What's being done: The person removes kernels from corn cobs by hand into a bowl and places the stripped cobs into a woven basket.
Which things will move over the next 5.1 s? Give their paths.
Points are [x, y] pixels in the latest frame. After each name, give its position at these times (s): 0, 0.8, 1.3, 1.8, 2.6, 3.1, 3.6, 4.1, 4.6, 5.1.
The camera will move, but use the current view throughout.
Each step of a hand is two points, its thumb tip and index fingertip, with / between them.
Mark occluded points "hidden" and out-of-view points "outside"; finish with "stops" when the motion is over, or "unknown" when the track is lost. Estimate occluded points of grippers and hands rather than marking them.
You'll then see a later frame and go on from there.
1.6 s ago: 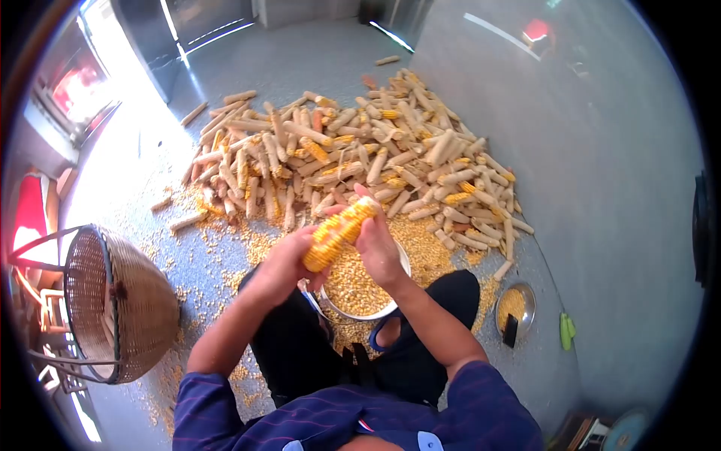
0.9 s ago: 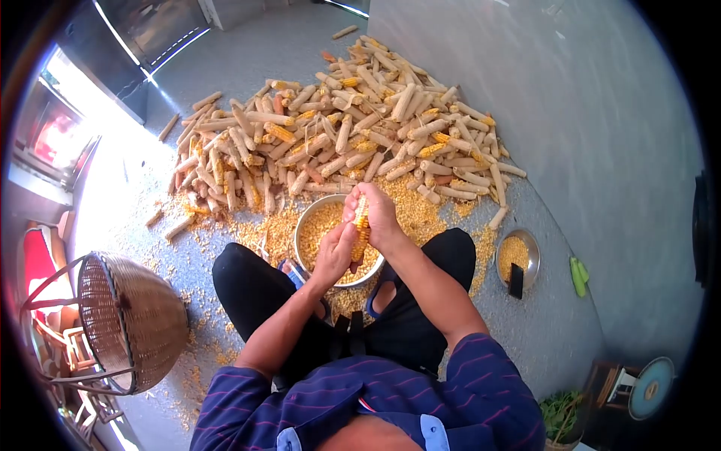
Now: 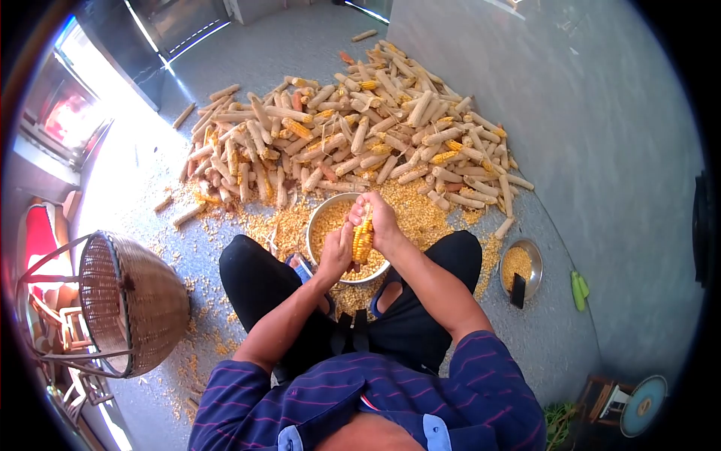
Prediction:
corn cob with many yellow kernels: [363, 236] [362, 235] [363, 238] [364, 229] [361, 234] [368, 226] [363, 230] [363, 236] [359, 221] [362, 224]
left hand: [349, 222]/[359, 241] [348, 224]/[365, 242] [352, 222]/[361, 230] [345, 225]/[361, 242] [348, 218]/[360, 228] [352, 226]/[361, 238] [355, 225]/[361, 238] [352, 230]/[359, 242] [355, 226]/[356, 220] [358, 225]/[362, 220]

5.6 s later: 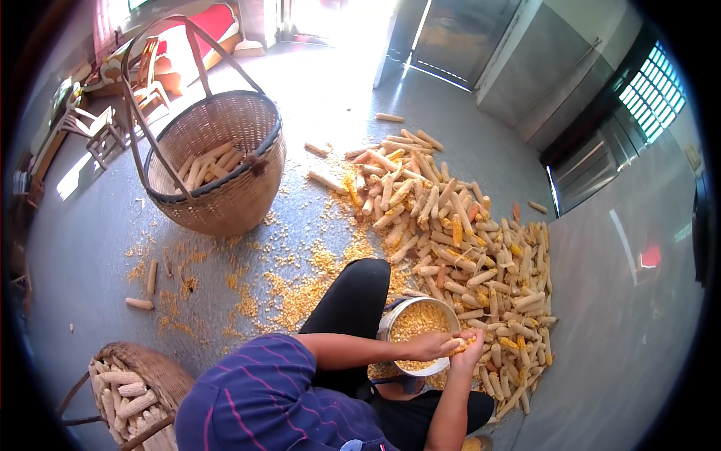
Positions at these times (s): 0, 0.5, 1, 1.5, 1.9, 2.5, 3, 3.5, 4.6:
corn cob with many yellow kernels: [460, 346] [462, 337] [449, 338] [448, 340] [444, 331] [452, 335] [445, 336] [448, 350] [450, 335]
left hand: [458, 343]/[455, 343] [459, 337]/[449, 350] [448, 349]/[448, 335] [452, 353]/[446, 356] [434, 347]/[443, 326] [445, 351]/[442, 350] [435, 353]/[429, 348] [446, 362]/[437, 363] [437, 353]/[437, 347]
right hand: [481, 329]/[474, 336] [481, 324]/[473, 321] [463, 321]/[463, 322] [473, 322]/[467, 329] [450, 319]/[456, 319] [475, 319]/[467, 314] [457, 320]/[455, 326] [482, 334]/[469, 333] [466, 320]/[463, 317]

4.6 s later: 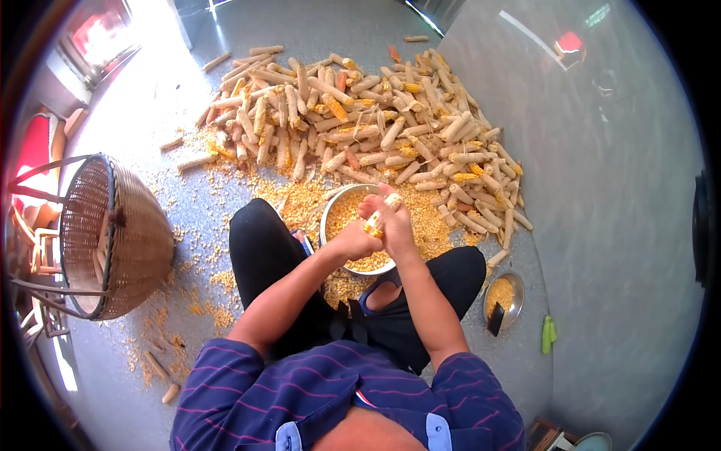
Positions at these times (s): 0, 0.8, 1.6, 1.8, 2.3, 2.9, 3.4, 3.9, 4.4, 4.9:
corn cob with many yellow kernels: [380, 219] [398, 222] [395, 224] [393, 213] [377, 227] [371, 219] [382, 229] stops
left hand: [380, 244]/[378, 238] [387, 222]/[391, 237] [374, 214]/[388, 227] [365, 203]/[378, 207] [377, 207]/[376, 200] [380, 209]/[364, 199] [370, 203]/[371, 210] [365, 203]/[363, 213] [370, 202]/[368, 211] [361, 201]/[364, 214]
right hand: [383, 195]/[379, 193] [420, 187]/[415, 202] [421, 193]/[418, 203] [422, 198]/[410, 202] [372, 240]/[374, 242] [367, 235]/[379, 225] [372, 244]/[374, 237] [372, 247]/[372, 241] [372, 241]/[374, 231] [376, 238]/[380, 229]

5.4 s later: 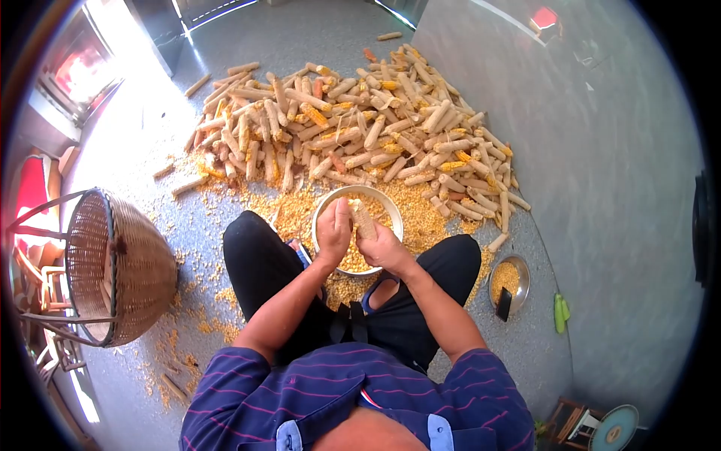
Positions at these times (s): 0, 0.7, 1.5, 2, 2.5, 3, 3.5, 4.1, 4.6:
corn cob with many yellow kernels: [364, 222] [370, 221] [373, 228] [354, 214] [324, 219] [330, 215] [90, 287] hidden hidden
left hand: [343, 202]/[350, 210] [354, 209]/[355, 214] [349, 201]/[362, 199] [331, 191]/[344, 193] [298, 183]/[311, 193] [325, 192]/[326, 195] [88, 286]/[89, 272] [176, 198]/[168, 196] [261, 169]/[262, 178]
right hand: [357, 240]/[355, 235] [365, 237]/[365, 237] [380, 216]/[364, 239] [371, 221]/[365, 238] [362, 224]/[358, 217] [358, 221]/[347, 223] [346, 250]/[344, 245] [340, 252]/[339, 247] [349, 246]/[349, 240]

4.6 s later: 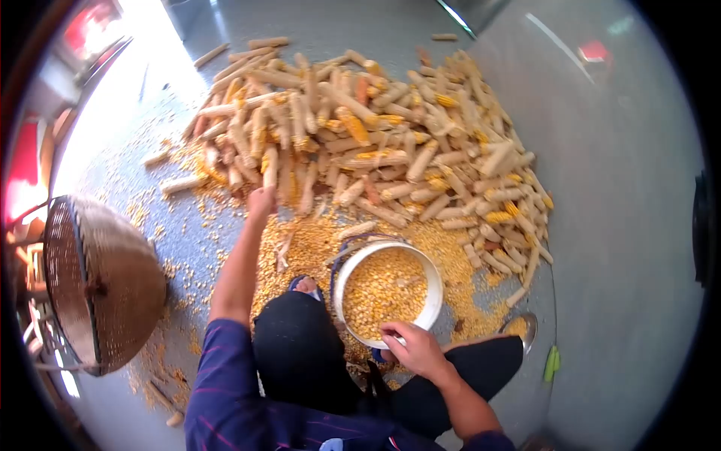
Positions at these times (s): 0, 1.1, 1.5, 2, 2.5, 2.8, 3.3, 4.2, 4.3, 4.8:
pale corn cob with few kernels: [269, 171] [433, 328] [443, 312] [430, 317] [444, 306] [437, 321] [429, 327] [427, 333] [426, 334] [426, 319]
left hand: [275, 185]/[275, 196] [428, 341]/[418, 346] [427, 345]/[424, 344] [413, 332]/[400, 319] [425, 334]/[415, 318] [437, 337]/[419, 311] [430, 329]/[413, 322] [429, 326]/[414, 322] [423, 320]/[413, 320] [408, 301]/[406, 296]
right hand: [387, 338]/[386, 327] [444, 294]/[439, 277] [467, 277]/[461, 258] [460, 277]/[456, 266] [491, 277]/[473, 259] [463, 280]/[452, 283] [452, 280]/[444, 290] [451, 278]/[442, 286] [449, 279]/[440, 288] [463, 270]/[453, 280]

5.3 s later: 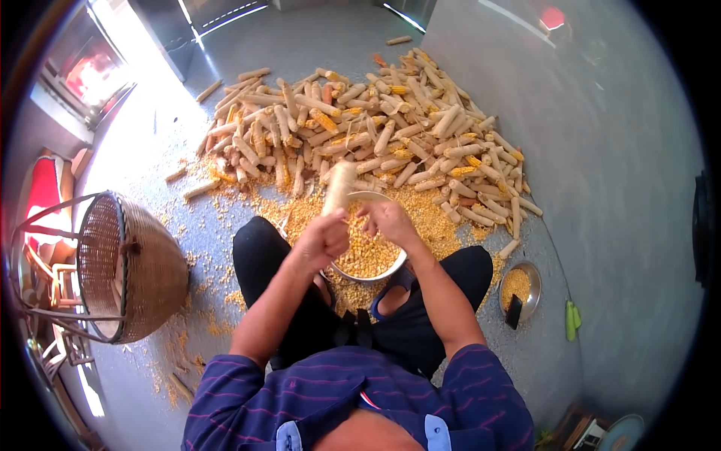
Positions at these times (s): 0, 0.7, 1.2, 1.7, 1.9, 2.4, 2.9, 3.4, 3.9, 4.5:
corn cob with orange-yellow kernel rows: [324, 122] [324, 122] [324, 122] [324, 122] [324, 122] [321, 119] [376, 153] [370, 179] [366, 202] [356, 228]
left hand: [336, 210]/[343, 216] [104, 238]/[112, 234] [288, 152]/[288, 132] [280, 140]/[276, 139] [281, 150]/[279, 146] [329, 132]/[332, 129] [363, 143]/[369, 152] [364, 164]/[366, 153] [363, 181]/[365, 179] [348, 202]/[352, 205]
right hand: [369, 206]/[364, 213] [370, 213]/[372, 209] [379, 206]/[379, 199] [376, 202]/[375, 194] [368, 209]/[367, 200] [379, 214]/[379, 203] [386, 176]/[386, 164] [372, 199]/[380, 182] [384, 195]/[368, 207] [369, 225]/[356, 234]

